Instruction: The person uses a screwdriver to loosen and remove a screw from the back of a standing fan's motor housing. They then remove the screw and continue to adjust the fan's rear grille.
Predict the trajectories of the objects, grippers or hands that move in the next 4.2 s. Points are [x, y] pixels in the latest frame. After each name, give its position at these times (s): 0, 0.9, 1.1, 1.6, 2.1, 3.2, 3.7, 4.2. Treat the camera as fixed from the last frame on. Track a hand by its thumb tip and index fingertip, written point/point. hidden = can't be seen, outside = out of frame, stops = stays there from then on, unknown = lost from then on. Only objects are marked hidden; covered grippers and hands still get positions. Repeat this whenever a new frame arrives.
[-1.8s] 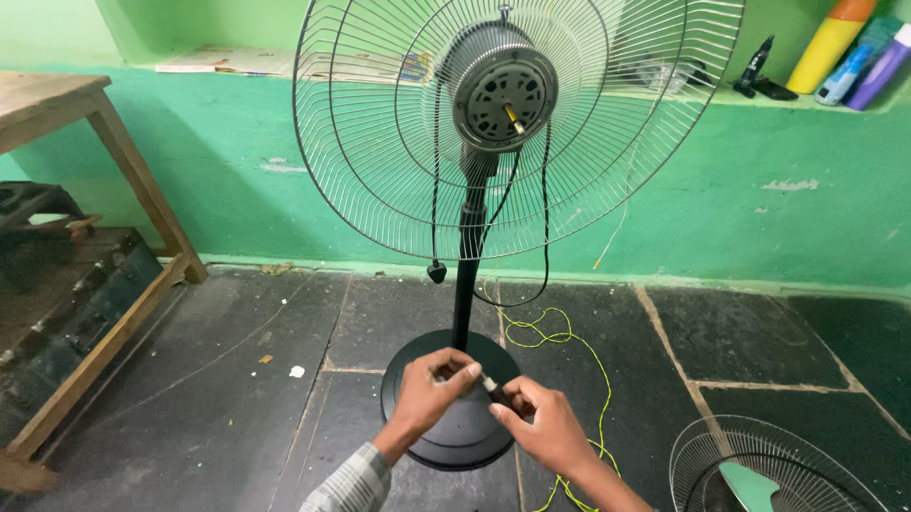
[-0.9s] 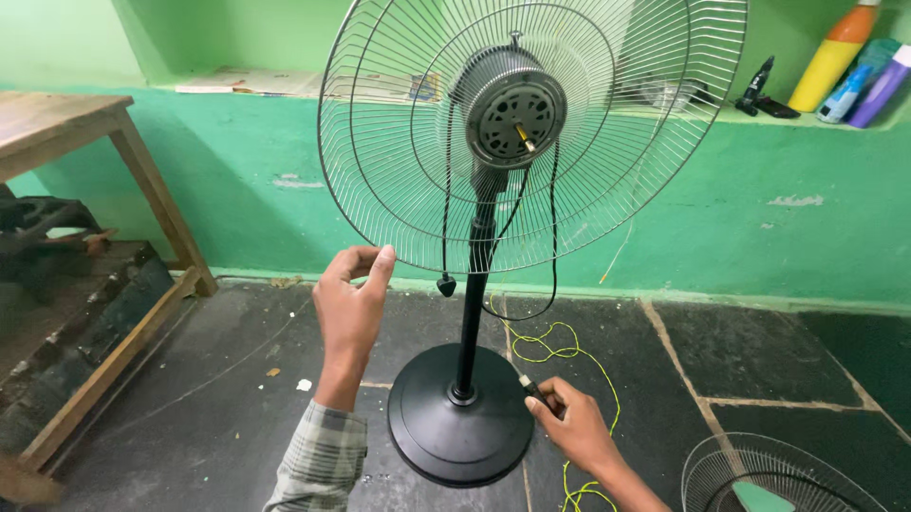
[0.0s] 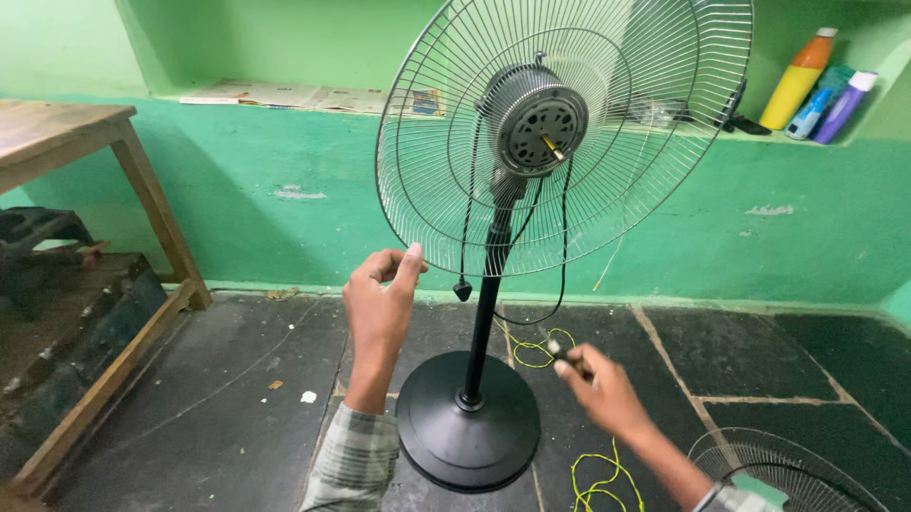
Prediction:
black-handled screwdriver: [562, 356] [533, 164] stops
left hand: [414, 248]/[417, 267] [405, 249]/[402, 255] [405, 250]/[396, 249] [422, 258]/[391, 231] [433, 263]/[380, 216] [430, 260]/[373, 217] [415, 249]/[382, 205] [417, 252]/[395, 212]
right hand: [559, 365]/[569, 364] [532, 171]/[542, 161] [532, 160]/[538, 156] [520, 171]/[524, 177] [516, 169]/[521, 182] [519, 161]/[530, 174] [532, 155]/[521, 177] [530, 151]/[522, 168]

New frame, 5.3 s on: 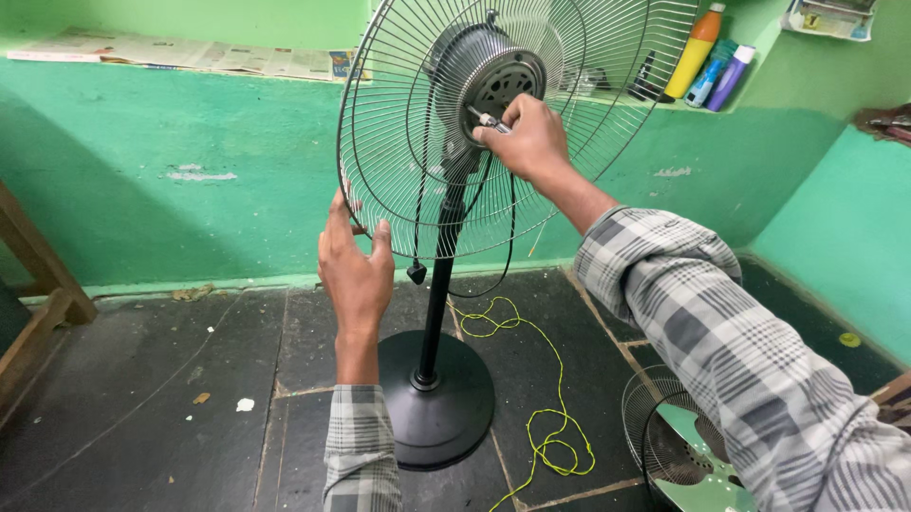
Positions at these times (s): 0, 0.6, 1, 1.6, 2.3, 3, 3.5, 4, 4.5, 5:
right hand: [477, 124]/[509, 137] [486, 107]/[512, 146] [489, 111]/[501, 151] [487, 119]/[497, 150] [482, 116]/[504, 156] [480, 123]/[512, 139] [488, 112]/[511, 150] [485, 116]/[508, 145] [480, 125]/[511, 138] [482, 121]/[513, 139]

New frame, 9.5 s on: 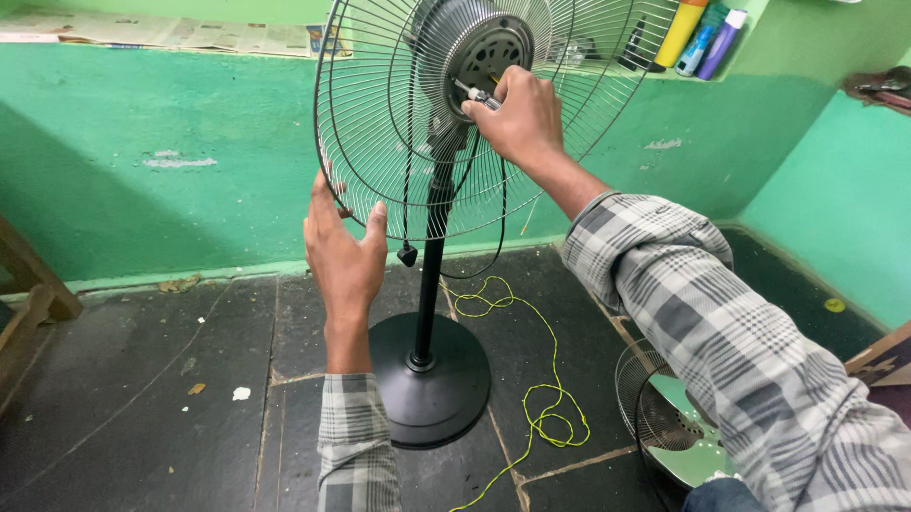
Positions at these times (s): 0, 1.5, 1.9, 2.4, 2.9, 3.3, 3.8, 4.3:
right hand: [466, 100]/[502, 112] [475, 92]/[498, 121] [474, 95]/[500, 120] [466, 101]/[497, 113] [472, 93]/[500, 131] [472, 87]/[501, 121] [472, 93]/[499, 131] [467, 100]/[495, 115]

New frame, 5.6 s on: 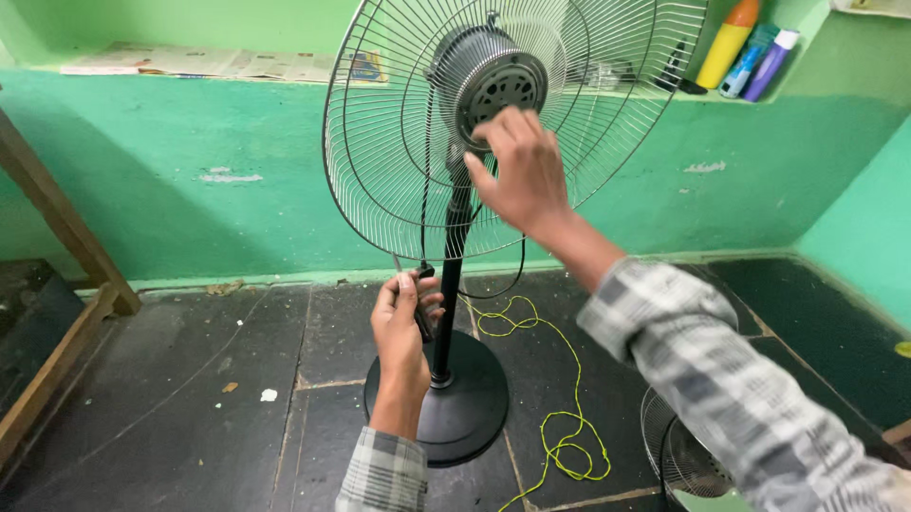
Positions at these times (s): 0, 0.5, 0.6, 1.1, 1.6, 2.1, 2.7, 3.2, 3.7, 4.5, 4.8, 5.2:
black-handled screwdriver: [414, 304] [402, 304] [400, 308] [400, 309] [402, 309] [398, 312] [401, 312] [404, 313] [447, 329] [478, 365] stops
small screw: hidden hidden hidden hidden hidden hidden hidden hidden [530, 264] [503, 461] [497, 502] [495, 504]
left hand: [404, 279]/[417, 277] [394, 279]/[406, 277] [393, 282]/[405, 280] [391, 283]/[404, 280] [394, 284]/[405, 281] [390, 286]/[402, 282] [395, 285]/[404, 282] [399, 286]/[408, 283] [450, 320]/[455, 324] [485, 357]/[484, 365] stops
right hand: [470, 161]/[479, 143] [462, 104]/[475, 120] [458, 116]/[470, 125] [459, 109]/[473, 135] [459, 115]/[471, 130] [457, 121]/[473, 130] [458, 119]/[470, 130] [464, 124]/[476, 133] [507, 251]/[510, 253] [495, 498]/[495, 493] [493, 503]/[494, 497] [488, 481]/[490, 479]

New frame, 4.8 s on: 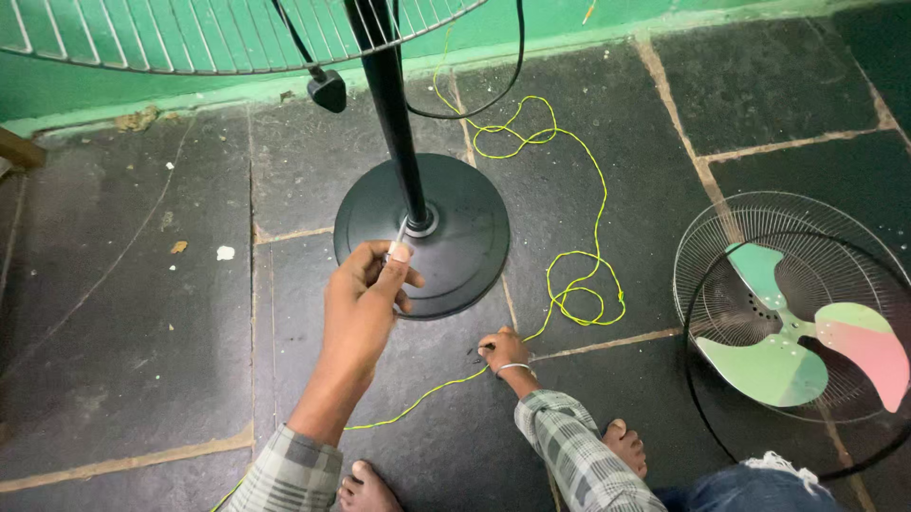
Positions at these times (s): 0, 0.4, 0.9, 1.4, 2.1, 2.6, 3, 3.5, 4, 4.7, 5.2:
black-handled screwdriver: [393, 256] [391, 253] [384, 259] [425, 263] [465, 275] [527, 303] [568, 250] [552, 235] outside hidden hidden
left hand: [404, 250]/[410, 257] [400, 251]/[411, 255] [379, 253]/[399, 260] [430, 254]/[455, 251] [466, 257]/[487, 267] [494, 275]/[504, 263] [100, 96]/[202, 121] outside outside outside outside
right hand: [478, 351]/[479, 344] [469, 335]/[473, 331] [461, 271]/[423, 249] [471, 392]/[462, 268] [530, 333]/[481, 270] [555, 274]/[496, 276] [516, 271]/[536, 239] [534, 235]/[534, 225] outside unknown

